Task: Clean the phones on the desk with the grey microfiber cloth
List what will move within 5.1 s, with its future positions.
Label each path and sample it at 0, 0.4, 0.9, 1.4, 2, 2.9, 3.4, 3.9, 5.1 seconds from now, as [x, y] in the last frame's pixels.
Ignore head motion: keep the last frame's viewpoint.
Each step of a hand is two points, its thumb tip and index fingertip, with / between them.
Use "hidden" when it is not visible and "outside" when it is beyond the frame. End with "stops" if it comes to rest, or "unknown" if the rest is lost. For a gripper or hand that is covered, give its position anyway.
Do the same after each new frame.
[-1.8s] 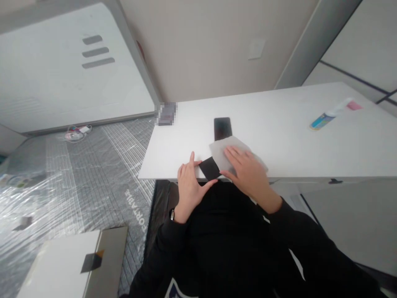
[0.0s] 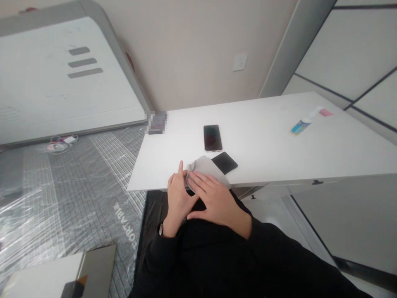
grey microfiber cloth: [207, 172] [207, 173] [220, 166] [232, 165] [207, 173] [222, 166] [227, 163] [216, 167] [226, 165]
white smartphone with black screen: [223, 164] [222, 164] [197, 179] [205, 176] [224, 163] [201, 178] [205, 175] [231, 161] [203, 177]
right hand: [191, 215]/[193, 175] [192, 214]/[193, 176] [199, 196]/[204, 164] [202, 190]/[212, 159] [198, 209]/[197, 176] [204, 190]/[207, 164] [206, 189]/[211, 161] [199, 201]/[204, 170] [205, 193]/[210, 162]

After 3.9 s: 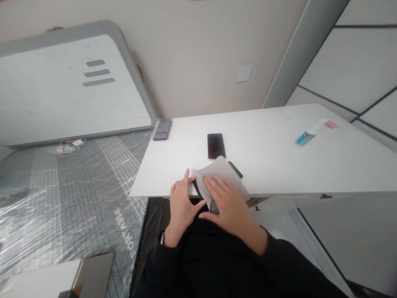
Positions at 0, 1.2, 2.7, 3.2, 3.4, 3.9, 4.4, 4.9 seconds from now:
grey microfiber cloth: [220, 175] [231, 173] [229, 169] [236, 170] [212, 180] [231, 170] [233, 173] [211, 181]
white smartphone with black screen: [235, 170] [207, 185] [206, 184] [208, 182] [227, 170] [207, 184] [207, 184] [227, 171]
right hand: [202, 210]/[208, 178] [209, 201]/[214, 170] [207, 201]/[210, 172] [209, 201]/[215, 169] [200, 219]/[199, 183] [207, 199]/[210, 171] [206, 204]/[212, 171] [198, 222]/[200, 183]

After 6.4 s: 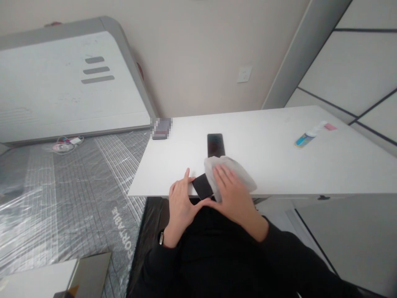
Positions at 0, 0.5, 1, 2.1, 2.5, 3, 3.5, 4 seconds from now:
grey microfiber cloth: [228, 175] [212, 176] [211, 182] [220, 181] [214, 181] [213, 180] [231, 170] [235, 174]
white smartphone with black screen: [203, 185] [229, 171] [226, 173] [231, 169] [227, 170] [227, 170] [207, 184] [208, 185]
left hand: [207, 196]/[188, 169] [204, 195]/[187, 168] [199, 193]/[187, 168] [206, 194]/[188, 168] [204, 193]/[188, 168] [203, 194]/[187, 168] [205, 196]/[187, 168] [205, 197]/[188, 168]
right hand: [201, 203]/[211, 170] [192, 216]/[200, 177] [194, 226]/[196, 186] [206, 218]/[208, 182] [201, 224]/[203, 186] [198, 215]/[200, 181] [208, 198]/[214, 170] [211, 200]/[217, 172]

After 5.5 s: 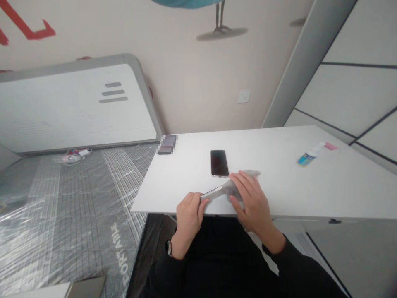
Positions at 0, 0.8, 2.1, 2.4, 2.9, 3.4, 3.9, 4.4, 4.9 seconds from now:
grey microfiber cloth: [239, 182] [240, 181] [235, 181] [237, 177] [227, 183] [212, 190] [235, 180] [242, 181] [219, 182]
white smartphone with black screen: [215, 192] [216, 191] [212, 192] [215, 190] [204, 196] [229, 181] [214, 193] [216, 193] [200, 194]
left hand: [204, 198]/[203, 203] [204, 198]/[203, 202] [205, 198]/[203, 202] [206, 198]/[203, 203] [204, 198]/[203, 201] [205, 199]/[204, 201] [206, 199]/[204, 202] [205, 198]/[204, 203] [204, 196]/[202, 193]
right hand: [222, 200]/[221, 177] [216, 199]/[223, 173] [211, 203]/[219, 177] [215, 199]/[222, 175] [204, 213]/[211, 181] [202, 221]/[206, 185] [212, 204]/[219, 176] [213, 201]/[223, 174] [207, 222]/[212, 182]

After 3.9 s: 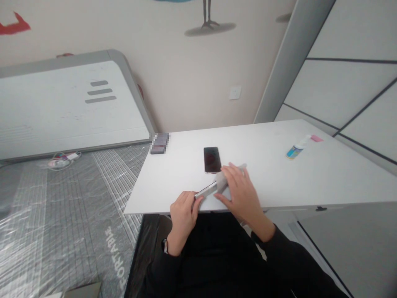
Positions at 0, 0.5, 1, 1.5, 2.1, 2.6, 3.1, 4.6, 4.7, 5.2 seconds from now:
grey microfiber cloth: [227, 176] [234, 177] [212, 180] [226, 175] [232, 177] [226, 185] [219, 191] [236, 182] [221, 185] [221, 186]
white smartphone with black screen: [208, 190] [209, 191] [193, 192] [207, 189] [214, 190] [206, 197] [232, 181] [213, 196] [235, 180] [207, 199]
left hand: [199, 197]/[198, 200] [199, 197]/[198, 201] [197, 194]/[196, 192] [205, 201]/[202, 183] [211, 204]/[206, 187] [209, 205]/[205, 189] stops
right hand: [205, 202]/[212, 174] [206, 198]/[215, 172] [201, 220]/[205, 180] [209, 210]/[211, 178] [211, 211]/[213, 181] [210, 224]/[212, 187] [208, 235]/[203, 198] [217, 210]/[217, 182] [207, 226]/[205, 193] [206, 221]/[207, 186]

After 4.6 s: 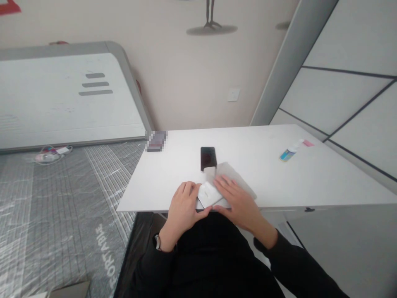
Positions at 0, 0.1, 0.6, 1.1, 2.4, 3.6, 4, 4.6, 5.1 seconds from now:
grey microfiber cloth: [232, 180] [218, 184] [218, 184] [216, 183] [237, 190] [217, 190] [235, 183] [220, 188] [217, 189]
white smartphone with black screen: [210, 194] [231, 179] [203, 197] [203, 197] [212, 192] [232, 182] [210, 191] [204, 199] [235, 184]
left hand: [208, 205]/[203, 189] [206, 204]/[202, 190] [206, 205]/[203, 190] [206, 204]/[202, 189] [209, 205]/[205, 186] [206, 204]/[203, 178] stops
right hand: [213, 207]/[214, 180] [202, 224]/[201, 191] [202, 219]/[204, 184] [203, 219]/[204, 186] [223, 212]/[222, 182] [201, 231]/[200, 193] [217, 203]/[221, 176] [203, 224]/[204, 188] [199, 226]/[198, 193]

